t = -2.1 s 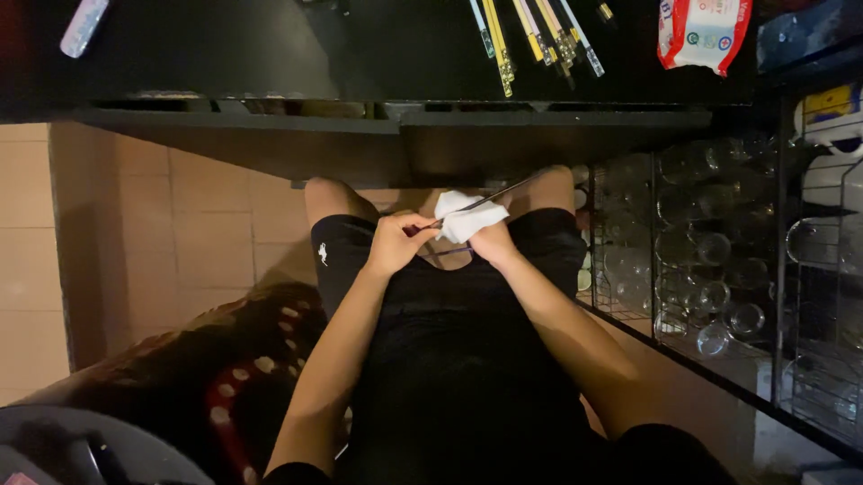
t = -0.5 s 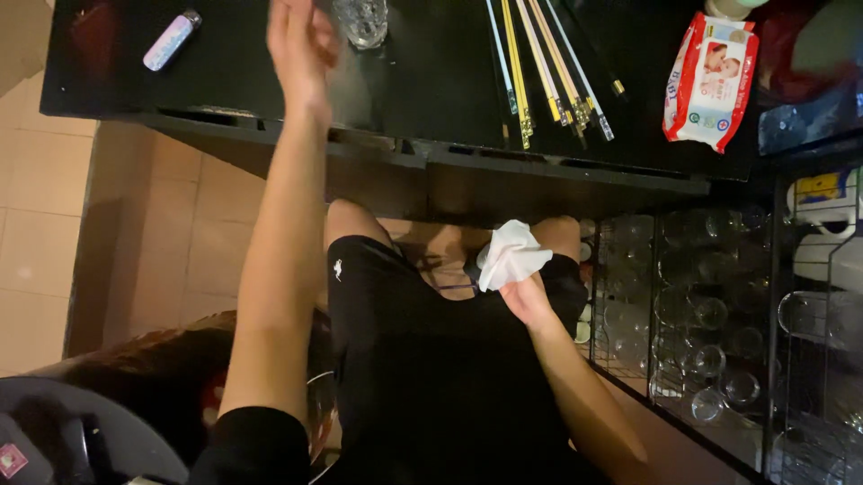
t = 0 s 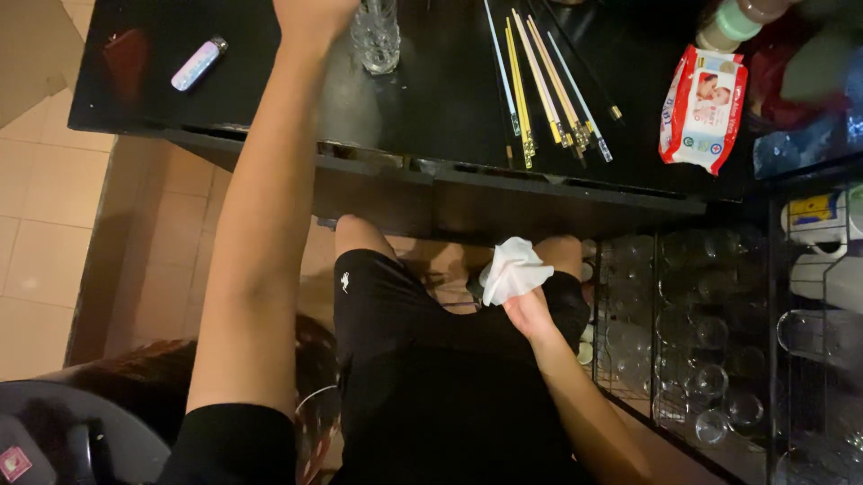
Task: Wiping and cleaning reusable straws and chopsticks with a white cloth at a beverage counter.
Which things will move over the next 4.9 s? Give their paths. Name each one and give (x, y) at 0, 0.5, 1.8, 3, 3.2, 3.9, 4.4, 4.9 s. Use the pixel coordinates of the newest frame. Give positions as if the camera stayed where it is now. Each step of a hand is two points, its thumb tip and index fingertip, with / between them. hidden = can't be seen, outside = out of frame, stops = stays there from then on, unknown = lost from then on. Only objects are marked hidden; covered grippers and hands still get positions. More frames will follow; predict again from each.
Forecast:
white wet wipe: (515, 271) (513, 271) (497, 248) (518, 254) (545, 238) (519, 246) (481, 275) (538, 240)
pale lavender chopstick: hidden hidden (491, 239) (498, 262) (501, 261) (492, 256) (488, 253) (500, 251)
right hand: (516, 268)/(509, 254) (518, 267)/(509, 253) (490, 253)/(490, 240) (509, 247)/(513, 232) (534, 234)/(536, 224) (508, 253)/(507, 243) (476, 275)/(476, 260) (525, 241)/(525, 234)

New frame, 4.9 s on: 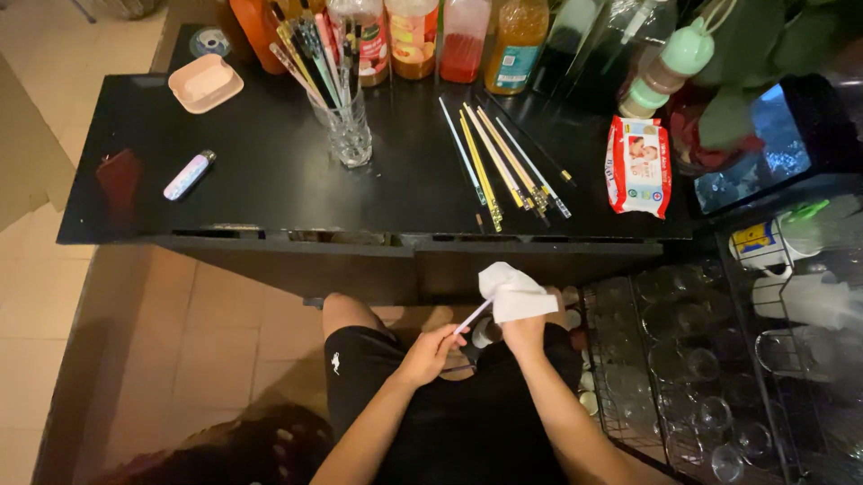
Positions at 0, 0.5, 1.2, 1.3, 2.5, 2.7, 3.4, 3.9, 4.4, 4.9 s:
white wet wipe: (515, 292) (515, 285) (494, 301) (526, 280) (497, 304) (467, 318) (486, 300) (483, 276) (493, 280) (518, 260)
pale lavender chopstick: (483, 309) (481, 312) (486, 303) (488, 312) (493, 300) (460, 302) (483, 304) (467, 294) (480, 287) (485, 292)
right hand: (503, 294)/(503, 288) (505, 290)/(504, 282) (491, 304)/(486, 293) (515, 284)/(513, 275) (487, 307)/(489, 295) (463, 325)/(463, 310) (472, 303)/(468, 295) (475, 285)/(472, 276) (482, 288)/(482, 282) (507, 264)/(507, 258)

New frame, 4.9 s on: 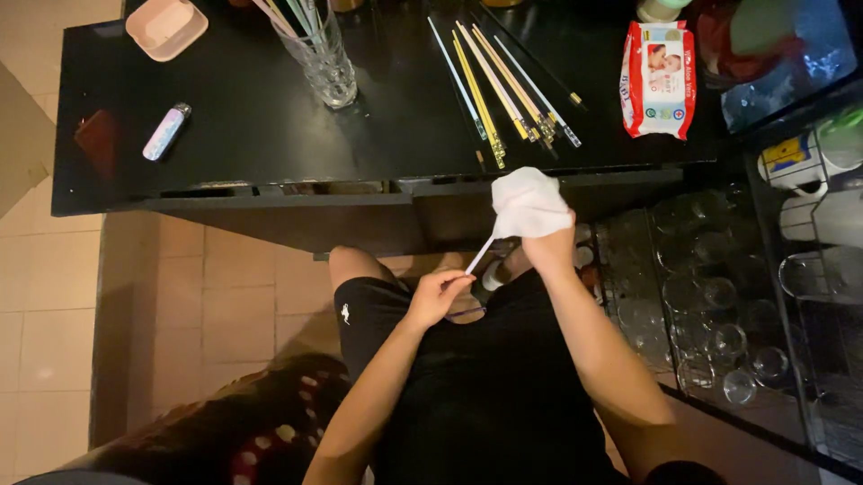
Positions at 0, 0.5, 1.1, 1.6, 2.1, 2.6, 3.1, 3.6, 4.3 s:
white wet wipe: (529, 203) (475, 264) (517, 218) (533, 212) (476, 244) (545, 199) (471, 254) (523, 203) (530, 198)
pale lavender chopstick: (494, 237) (493, 233) (495, 226) (500, 233) (489, 218) (500, 232) (486, 212) (490, 233) (493, 229)
left hand: (466, 281)/(471, 278) (460, 279)/(453, 278) (439, 262)/(448, 258) (459, 276)/(458, 274) (453, 273)/(459, 272) (456, 276)/(457, 272) (451, 272)/(456, 273) (457, 278)/(447, 277) (448, 271)/(459, 272)
right hand: (517, 208)/(517, 202) (469, 262)/(467, 248) (500, 221)/(504, 210) (521, 219)/(521, 206) (471, 251)/(471, 244) (535, 192)/(533, 185) (466, 253)/(463, 244) (504, 208)/(511, 198) (514, 197)/(521, 187)

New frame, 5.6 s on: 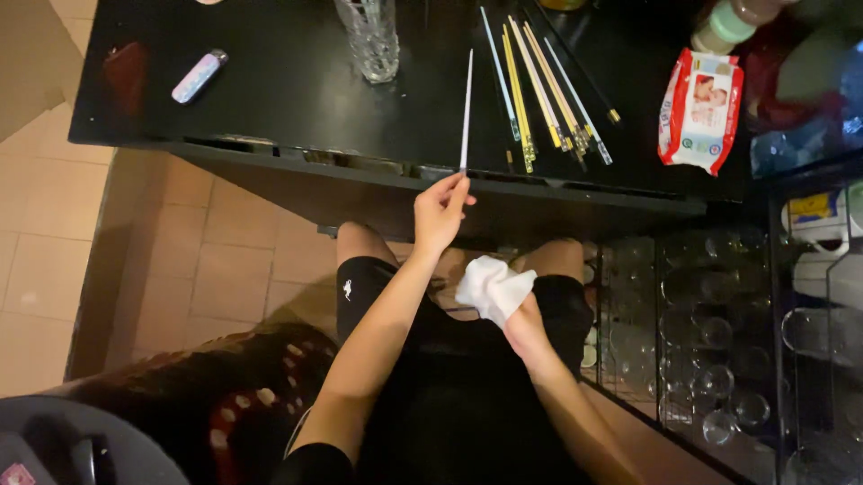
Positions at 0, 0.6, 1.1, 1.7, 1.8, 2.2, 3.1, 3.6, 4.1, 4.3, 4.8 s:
white wet wipe: (494, 288) (510, 281) (508, 280) (529, 247) (547, 230) (530, 236) (517, 243) (546, 221) (520, 233) (488, 268) (547, 225)
pale lavender chopstick: (467, 113) (498, 112) stops
light blue chopstick: hidden hidden (424, 5) (517, 247) (515, 246) (508, 248) (501, 240) (506, 237) (500, 244) stops
left hand: (463, 182)/(463, 175) (392, 1)/outside (441, 58)/(452, 68) (471, 288)/(472, 281) (471, 287)/(475, 283) (464, 287)/(470, 282) (461, 278)/(467, 275) (459, 276)/(471, 276) (465, 284)/(468, 280) (464, 287)/(459, 283) (459, 280)/(467, 279)
right hand: (500, 281)/(495, 264) (510, 277)/(505, 262) (513, 273)/(501, 259) (522, 242)/(521, 232) (537, 227)/(536, 218) (521, 232)/(529, 221) (506, 239)/(506, 230) (531, 220)/(525, 213) (509, 237)/(509, 230) (484, 267)/(481, 259) (540, 221)/(544, 211)

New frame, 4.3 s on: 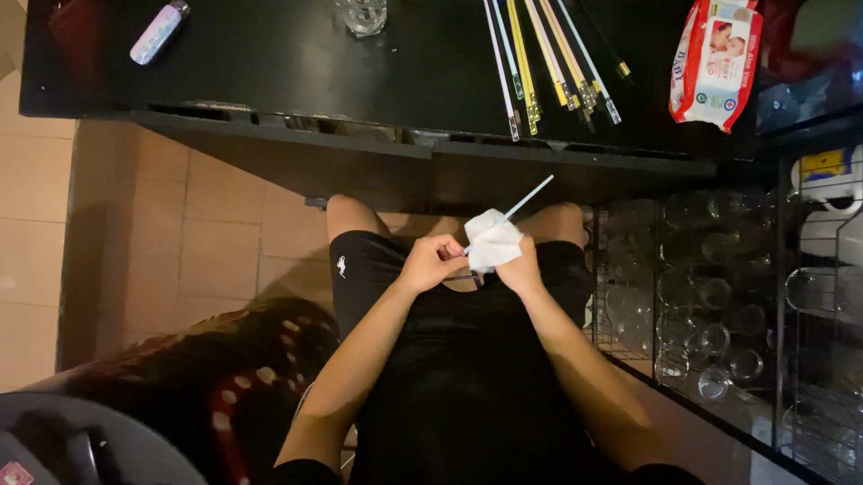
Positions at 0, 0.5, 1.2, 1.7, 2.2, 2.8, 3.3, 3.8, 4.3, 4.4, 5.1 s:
white wet wipe: (492, 240) (555, 193) (559, 192) (489, 225) (562, 193) (578, 188) (477, 232) (565, 181) (491, 210) (535, 181) (488, 221)
light blue chopstick: (507, 216) (510, 215) (515, 216) (511, 201) (514, 210) (517, 214) (501, 197) (508, 208) (508, 183) (503, 199) (511, 187)
left hand: (468, 260)/(462, 257) (463, 253)/(471, 252) (466, 256)/(472, 251) (459, 244)/(466, 237) (456, 241)/(469, 240) (466, 251)/(466, 244) (457, 244)/(461, 243) (460, 247)/(460, 243) (454, 237)/(461, 235) stops
right hand: (488, 239)/(485, 231) (547, 189)/(552, 178) (541, 189)/(541, 186) (487, 226)/(484, 219) (542, 191)/(555, 180) (563, 187)/(568, 180) (472, 233)/(473, 218) (553, 172)/(556, 162) (492, 211)/(488, 205) (529, 185)/(527, 178) (484, 217)/(482, 207)

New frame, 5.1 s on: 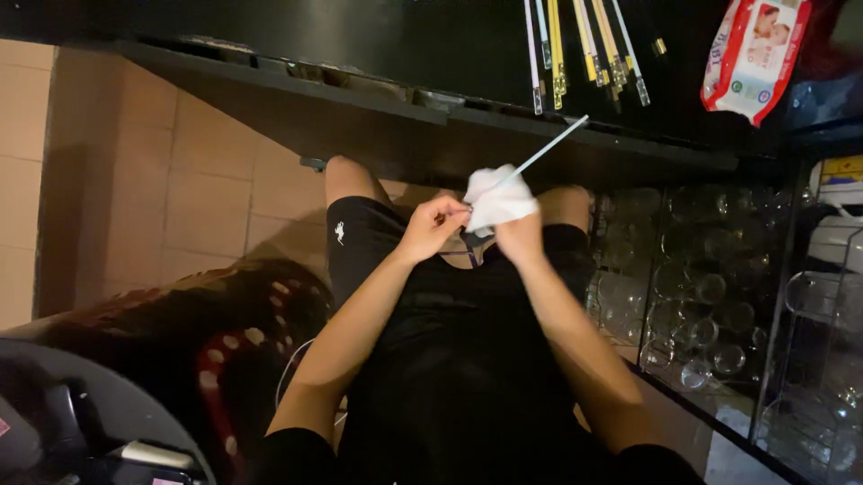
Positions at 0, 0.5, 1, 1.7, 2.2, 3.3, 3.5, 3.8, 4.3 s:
white wet wipe: (499, 198) (568, 159) (556, 157) (494, 208) (568, 160) (487, 210) (535, 179) (663, 161) (511, 240)
light blue chopstick: (526, 164) (523, 179) (512, 181) (515, 168) (512, 186) (516, 165) (530, 171) (500, 132) (502, 42)
left hand: (463, 216)/(466, 214) (465, 217)/(469, 216) (467, 220)/(465, 218) (464, 221)/(463, 223) (470, 230)/(457, 227) (461, 217)/(466, 226) (470, 221)/(477, 224) (453, 198)/(463, 199) (478, 122)/(485, 113)
right hand: (495, 194)/(494, 183) (551, 158)/(559, 145) (539, 162)/(544, 148) (486, 210)/(486, 197) (549, 164)/(549, 158) (485, 210)/(482, 201) (536, 177)/(537, 170) (668, 161)/(659, 136) (523, 236)/(507, 211)

